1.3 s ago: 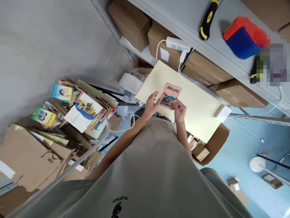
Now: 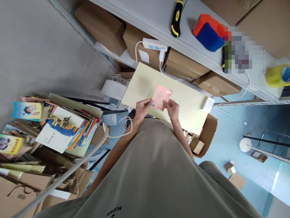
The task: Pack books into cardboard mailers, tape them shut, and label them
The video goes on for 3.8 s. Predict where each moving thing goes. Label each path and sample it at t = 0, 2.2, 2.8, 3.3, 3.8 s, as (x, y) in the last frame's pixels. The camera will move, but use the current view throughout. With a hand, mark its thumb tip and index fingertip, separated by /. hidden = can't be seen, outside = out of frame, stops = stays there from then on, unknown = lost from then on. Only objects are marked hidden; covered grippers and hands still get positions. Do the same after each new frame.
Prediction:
small pink book: (161, 97) (114, 148) (138, 116) (165, 104) (161, 104)
left hand: (155, 100)/(154, 101) (110, 159)/(108, 151) (135, 124)/(137, 121) (158, 105)/(156, 102) (153, 102)/(151, 101)
right hand: (165, 99)/(165, 100) (115, 153)/(119, 146) (142, 122)/(145, 114) (170, 108)/(166, 106) (169, 108)/(165, 106)

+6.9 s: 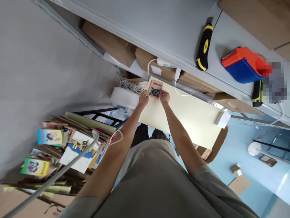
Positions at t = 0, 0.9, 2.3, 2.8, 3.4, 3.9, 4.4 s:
white foam wrapping sheet: hidden (146, 107) (182, 122) (178, 121) (174, 120) (173, 121) (175, 122)
left hand: (149, 95)/(149, 93) (138, 105)/(139, 106) (178, 122)/(175, 114) (168, 121)/(167, 113) (146, 114)/(145, 104) (143, 116)/(145, 107) (142, 114)/(145, 110)
right hand: (162, 92)/(160, 91) (150, 110)/(153, 114) (215, 136)/(213, 137) (212, 134)/(212, 134) (149, 113)/(146, 106) (142, 101)/(139, 99) (136, 99)/(136, 98)

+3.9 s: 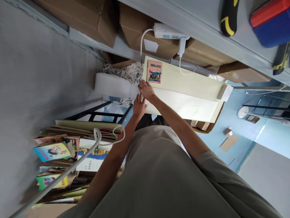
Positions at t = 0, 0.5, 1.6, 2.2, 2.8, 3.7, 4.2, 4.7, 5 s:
small pink book: (155, 72) (155, 72) (155, 72) (185, 92) (207, 106) (203, 105) (206, 105) (202, 105) (205, 105)
left hand: (146, 105)/(145, 95) (145, 104)/(146, 99) (150, 100)/(152, 95) unknown
right hand: (141, 89)/(136, 87) (133, 88)/(131, 86) (170, 103)/(176, 96) (176, 105)/(179, 100) (206, 107)/(206, 109) (208, 108)/(205, 108) (206, 110)/(203, 110) (202, 108)/(200, 109) (206, 107)/(204, 108)

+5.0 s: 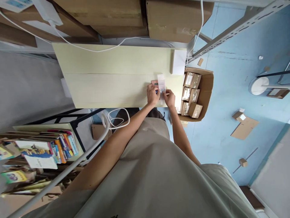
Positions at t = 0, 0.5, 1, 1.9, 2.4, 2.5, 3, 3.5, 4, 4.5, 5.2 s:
small pink book: (157, 88) (157, 87) (148, 89) (141, 89) (130, 90) (129, 91) (126, 93) (116, 103) (131, 90) stops
white foam wrapping sheet: (118, 90) (116, 89) (112, 90) (107, 91) (111, 92) (111, 92) (115, 94) (113, 103) (126, 91) stops
black and yellow-green utility knife: outside outside outside outside outside outside outside outside (141, 92) (126, 85) (122, 85)
left hand: (158, 90)/(159, 92) (160, 90)/(161, 88) (142, 89)/(144, 85) (138, 94)/(141, 92) (131, 92)/(131, 94) (128, 93)/(127, 92) (123, 88)/(124, 86) (88, 25)/(91, 16) (127, 94)/(128, 94) (120, 78)/(122, 80) (120, 78)/(121, 80)
right hand: (162, 90)/(164, 92) (161, 94)/(161, 95) (150, 93)/(153, 92) (145, 96)/(147, 94) (134, 96)/(136, 93) (136, 96)/(139, 91) (135, 85)/(136, 81) outside (141, 98)/(143, 92) (126, 91)/(129, 85) (125, 92)/(126, 85)

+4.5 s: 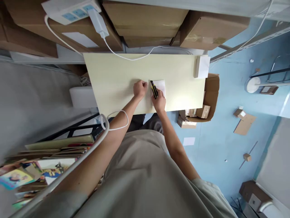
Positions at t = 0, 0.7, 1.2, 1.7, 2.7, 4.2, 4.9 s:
small pink book: (159, 90) (159, 90) (159, 90) (159, 90) (159, 90) (157, 80) (147, 90)
white foam wrapping sheet: (152, 92) (152, 93) (158, 95) (158, 95) (158, 95) (157, 78) (148, 88)
black and yellow-green utility knife: (154, 90) (151, 89) (153, 107) (163, 114) outside stops
left hand: (146, 83)/(147, 85) (146, 83)/(147, 85) (147, 82)/(146, 83) (148, 87)/(150, 88) (149, 89)/(151, 87) (154, 87)/(155, 87) (136, 94)/(140, 91)
right hand: (154, 95)/(155, 89) (154, 96)/(153, 89) (156, 113)/(154, 106) (163, 120)/(164, 112) (194, 21)/(189, 21) (162, 90)/(163, 83) (159, 92)/(156, 91)

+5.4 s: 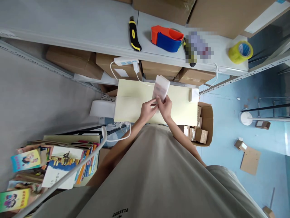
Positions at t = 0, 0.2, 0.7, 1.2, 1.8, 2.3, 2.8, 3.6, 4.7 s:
small pink book: (160, 91) (161, 93) (155, 95) (143, 94) (127, 92) stops
white foam wrapping sheet: (161, 89) (161, 92) (156, 94) (144, 93) (127, 91) (126, 92) stops
left hand: (160, 102)/(160, 101) (154, 97)/(155, 97) (143, 94)/(142, 94) (133, 94)/(133, 94) (119, 93)/(120, 93) (121, 94)/(120, 93) (115, 111)/(115, 111) outside/(70, 206) outside
right hand: (157, 95)/(158, 97) (162, 92)/(162, 98) (157, 93)/(157, 98) (144, 91)/(147, 96) (125, 89)/(130, 93) (129, 92)/(132, 91) (120, 109)/(123, 109) (71, 207)/(80, 192) outside

